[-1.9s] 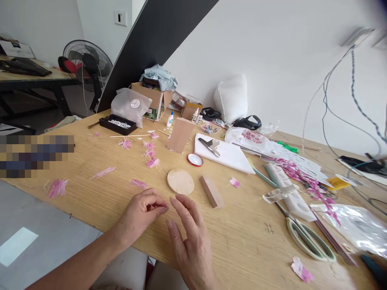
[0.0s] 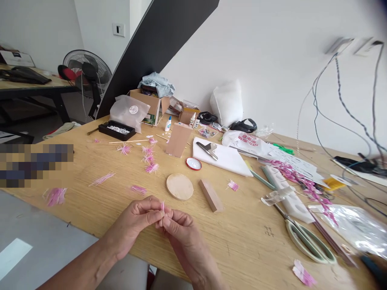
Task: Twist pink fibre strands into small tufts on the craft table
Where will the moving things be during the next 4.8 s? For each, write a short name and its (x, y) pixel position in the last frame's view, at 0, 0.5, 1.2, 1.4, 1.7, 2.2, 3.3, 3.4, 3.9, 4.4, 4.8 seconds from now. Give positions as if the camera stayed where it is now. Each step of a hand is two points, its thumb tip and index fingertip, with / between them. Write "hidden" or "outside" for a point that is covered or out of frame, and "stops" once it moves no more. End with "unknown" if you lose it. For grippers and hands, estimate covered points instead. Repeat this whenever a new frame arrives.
left hand: (164, 211)/(167, 220) (166, 212)/(163, 220) (165, 213)/(167, 219) (164, 208)/(164, 219) (163, 206)/(158, 220) (161, 221)/(165, 196) (160, 204)/(161, 209) (161, 204)/(161, 209) (164, 205)/(164, 210) (164, 208)/(165, 214) (167, 212)/(167, 220)
right hand: (163, 216)/(160, 226) (176, 215)/(170, 206) (178, 216)/(166, 204) (169, 214)/(165, 210) (158, 216)/(157, 227) (161, 219)/(160, 232) (155, 237)/(174, 206) (156, 235)/(175, 205) (160, 236)/(177, 205) (167, 225)/(171, 206) (170, 216)/(162, 221)

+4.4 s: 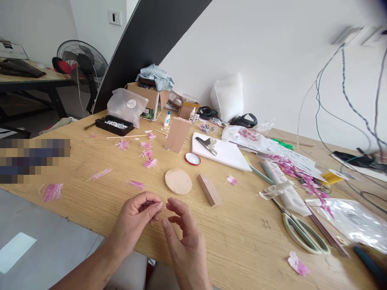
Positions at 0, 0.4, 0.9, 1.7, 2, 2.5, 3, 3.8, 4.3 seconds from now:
small bundle of pink fibre strands: (154, 205) (156, 207) (160, 211) (161, 208) (162, 207) (164, 206) (164, 205) (164, 208) (163, 202)
left hand: (162, 202)/(163, 208) (165, 206)/(164, 214) (164, 213)/(168, 210) (158, 205)/(161, 211) (158, 204)/(161, 209) (158, 204)/(163, 206) (160, 203)/(164, 206) (159, 203)/(163, 208) (163, 204)/(166, 200)
right hand: (165, 219)/(169, 200) (168, 210)/(160, 215) (172, 211)/(168, 220) (177, 214)/(178, 198) (170, 222)/(177, 196) (166, 226)/(177, 198) (169, 225)/(178, 199) (170, 208)/(171, 216) (173, 203)/(175, 211)

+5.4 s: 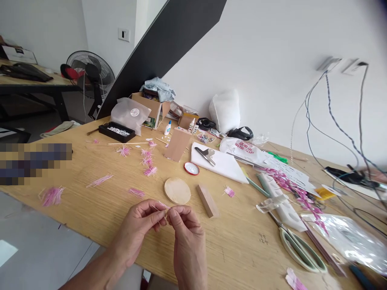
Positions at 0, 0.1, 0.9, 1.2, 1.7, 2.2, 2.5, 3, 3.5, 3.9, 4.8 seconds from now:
small bundle of pink fibre strands: (164, 206) (164, 206) (158, 208) (156, 206) (157, 206) (162, 212) (160, 211) (159, 211) (160, 214) (163, 219) (155, 229)
left hand: (167, 210)/(167, 212) (168, 209)/(167, 212) (168, 209)/(164, 217) (164, 204)/(158, 212) (163, 204)/(159, 212) (169, 211)/(165, 220) (168, 210)/(164, 218) (168, 213)/(164, 220) (169, 214)/(165, 228) (171, 232)/(176, 215) (159, 235)/(164, 229)
right hand: (172, 209)/(172, 216) (171, 209)/(171, 216) (167, 213)/(167, 218) (175, 220)/(170, 219) (172, 224)/(173, 235) (172, 216)/(171, 226) (171, 217)/(170, 227) (171, 219)/(171, 219) (166, 218)/(161, 232) (171, 222)/(173, 237) (166, 228)/(162, 242)

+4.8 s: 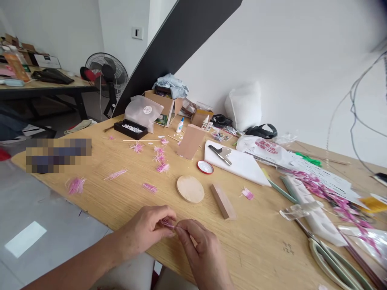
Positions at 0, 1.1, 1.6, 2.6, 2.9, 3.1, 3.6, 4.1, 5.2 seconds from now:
small bundle of pink fibre strands: (168, 224) (171, 223) (171, 215) (175, 220) (175, 221) (172, 219) (175, 210) (179, 216) (177, 219)
left hand: (172, 230)/(177, 225) (168, 217)/(172, 226) (165, 214)/(170, 222) (167, 218)/(170, 225) (169, 219)/(172, 226) (169, 216)/(169, 225) (178, 209)/(177, 214) (180, 215)/(178, 222) (178, 213)/(177, 225)
right hand: (179, 224)/(175, 238) (176, 220)/(172, 235) (181, 232)/(186, 209) (185, 223)/(181, 220) (184, 223)/(182, 231) (195, 225)/(194, 236) (187, 226)/(184, 238) (188, 221)/(184, 230) (184, 221)/(182, 235)

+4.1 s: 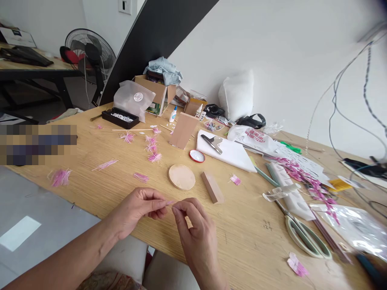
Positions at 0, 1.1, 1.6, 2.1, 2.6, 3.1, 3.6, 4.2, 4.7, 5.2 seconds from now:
small bundle of pink fibre strands: (169, 203) (167, 206) (163, 204) (160, 203) (159, 202) (151, 197) (149, 188) (144, 177) stops
left hand: (170, 202)/(168, 208) (168, 200)/(167, 211) (163, 212)/(169, 199) (159, 204)/(165, 198) (158, 209)/(167, 193) (149, 192)/(150, 200) (146, 185)/(144, 195) (129, 174)/(134, 172) (118, 183)/(125, 188) (118, 185)/(124, 189)
right hand: (177, 207)/(174, 216) (174, 207)/(172, 220) (173, 207)/(169, 220) (171, 208)/(168, 219) (169, 205)/(166, 218) (157, 195)/(156, 209) (158, 186)/(153, 186) (155, 178)/(152, 184) (149, 175)/(148, 182) (150, 175)/(148, 183)

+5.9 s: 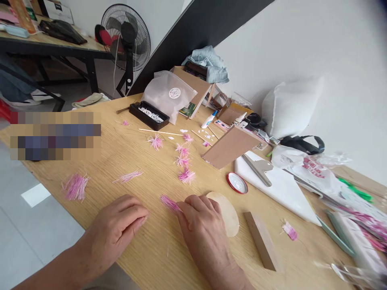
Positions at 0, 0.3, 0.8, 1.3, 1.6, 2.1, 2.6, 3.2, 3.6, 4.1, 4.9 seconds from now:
thin loose bundle of pale pink fibre strands: (128, 176) (128, 176) (128, 176) (128, 176) (128, 176) (128, 176) (128, 177) (131, 173) (137, 169) (139, 164) (227, 273)
left hand: (143, 213)/(149, 220) (142, 215)/(151, 216) (144, 210)/(166, 195) (145, 211)/(170, 197) (150, 225)/(165, 220) (149, 236)/(131, 251) (148, 230)/(132, 250) (148, 230)/(133, 250) (139, 213)/(132, 232) (136, 185)/(148, 183) (218, 261)/(216, 272)
right hand: (183, 208)/(180, 219) (197, 209)/(192, 209) (185, 241)/(186, 212) (183, 238)/(182, 210) (201, 222)/(194, 210) (142, 178)/(134, 181) (141, 174)/(137, 179) (148, 172)/(146, 178) (151, 172)/(149, 176) (146, 174)/(152, 183) (222, 273)/(217, 261)

